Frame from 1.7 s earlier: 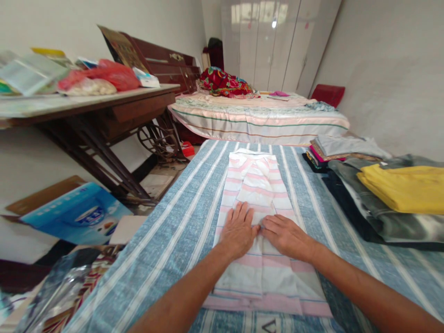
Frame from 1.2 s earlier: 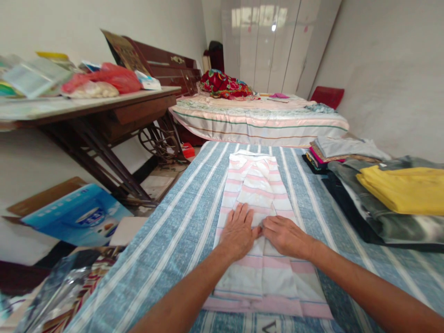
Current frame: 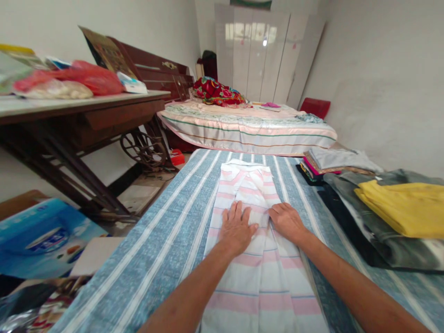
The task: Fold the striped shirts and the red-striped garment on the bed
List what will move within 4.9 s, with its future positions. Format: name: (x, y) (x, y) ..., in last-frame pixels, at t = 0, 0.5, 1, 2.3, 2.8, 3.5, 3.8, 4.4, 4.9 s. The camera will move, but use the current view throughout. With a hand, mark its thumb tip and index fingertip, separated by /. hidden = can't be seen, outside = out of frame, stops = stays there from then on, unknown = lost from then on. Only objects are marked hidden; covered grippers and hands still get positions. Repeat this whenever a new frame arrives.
white and pink striped collared shirt: (255, 242) (253, 237) (252, 232) (249, 236) (253, 251) (257, 245) (257, 246) (260, 252) (257, 256)
left hand: (256, 226)/(249, 210) (259, 228)/(248, 210) (254, 203)/(248, 192) (258, 193)/(252, 184) (255, 212)/(250, 198) (251, 255)/(248, 236) (250, 271)/(246, 247) (247, 310)/(246, 275) outside/(248, 292)
right hand: (273, 216)/(271, 219) (263, 223)/(259, 211) (253, 228)/(258, 208) (249, 223)/(258, 201) (251, 249)/(258, 216) (255, 317)/(256, 256) outside/(256, 271) outside outside

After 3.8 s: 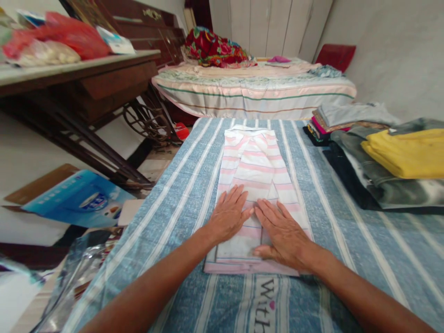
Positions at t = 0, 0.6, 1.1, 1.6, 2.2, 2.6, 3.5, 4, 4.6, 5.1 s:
white and pink striped collared shirt: (255, 194) (258, 198) (256, 201) (255, 201) (257, 198) (257, 198) (256, 196) (252, 201) stops
left hand: (250, 212)/(247, 196) (247, 235)/(247, 215) (249, 250)/(248, 225) (257, 274)/(255, 241) (246, 276)/(254, 261) (248, 280)/(256, 259) (249, 269)/(256, 259) (238, 261)/(250, 249) (234, 262)/(246, 246) (238, 264)/(247, 251)
right hand: (253, 257)/(254, 212) (253, 311)/(240, 258) (263, 290)/(254, 253) (283, 272)/(274, 254) (309, 281)/(287, 264) (303, 275)/(283, 260) (299, 248)/(278, 238) (305, 260)/(282, 245) (300, 258)/(284, 249) (299, 259)/(284, 249)

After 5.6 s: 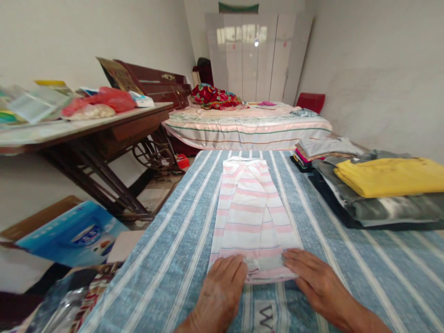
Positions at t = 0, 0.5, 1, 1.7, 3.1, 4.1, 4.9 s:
white and pink striped collared shirt: (250, 220) (252, 219) (252, 229) (249, 206) (250, 210) (250, 203) (249, 203)
left hand: (236, 278)/(248, 271) (239, 273)/(245, 276) (227, 270)/(225, 278) (233, 185)/(232, 184) (248, 207)/(247, 195) (223, 240)/(230, 227) (220, 237)/(230, 227)
right hand: (299, 274)/(283, 265) (324, 265)/(303, 254) (299, 264)/(315, 267) (260, 180)/(265, 182) (253, 205)/(251, 192) (263, 238)/(253, 226) (267, 236)/(252, 228)

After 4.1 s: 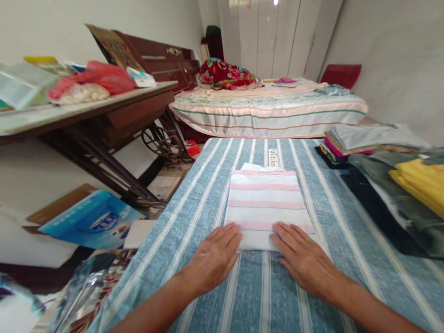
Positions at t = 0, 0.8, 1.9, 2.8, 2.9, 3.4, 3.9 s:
left hand: (234, 253)/(243, 237) (231, 248)/(243, 234) (239, 250)/(255, 237) (285, 209)/(294, 205) (297, 205)/(304, 205) (267, 199)/(272, 198) (248, 208)/(254, 202)
right hand: (284, 255)/(271, 239) (288, 252)/(270, 239) (283, 251)/(267, 237) (289, 242)/(273, 229) (289, 241)/(273, 228) (293, 242)/(273, 229) (295, 238)/(270, 230)

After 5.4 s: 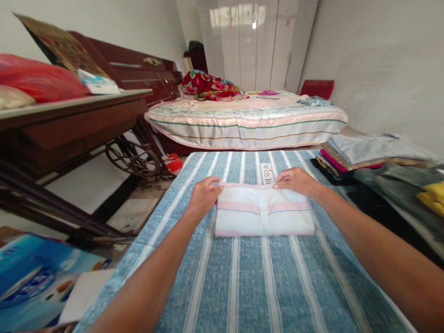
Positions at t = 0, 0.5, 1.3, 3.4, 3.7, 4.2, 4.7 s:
white and pink striped collared shirt: (264, 210) (261, 210) (282, 259) outside outside outside outside
left hand: (224, 189)/(223, 184) (244, 234)/(254, 212) (236, 224)/(252, 227) unknown
right hand: (273, 188)/(277, 188) (282, 229)/(269, 209) (333, 263)/(298, 258) (329, 327)/(311, 296) outside/(360, 319) unknown

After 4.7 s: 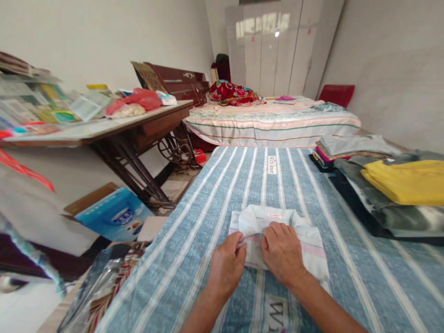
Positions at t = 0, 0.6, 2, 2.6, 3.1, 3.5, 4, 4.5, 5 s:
left hand: (243, 246)/(245, 237) (231, 220)/(237, 217) (293, 236)/(290, 231) (288, 236)/(296, 232) (287, 229)/(291, 228) (283, 229)/(289, 221) (282, 229)/(285, 229) (283, 227)/(289, 227) (280, 224)/(284, 209)
right hand: (266, 235)/(265, 242) (258, 232)/(254, 230) (314, 241)/(310, 232) (291, 253)/(289, 245) (311, 231)/(308, 221) (312, 227)/(309, 228) (300, 211)/(289, 217) (291, 216)/(292, 218) (287, 214)/(289, 218)

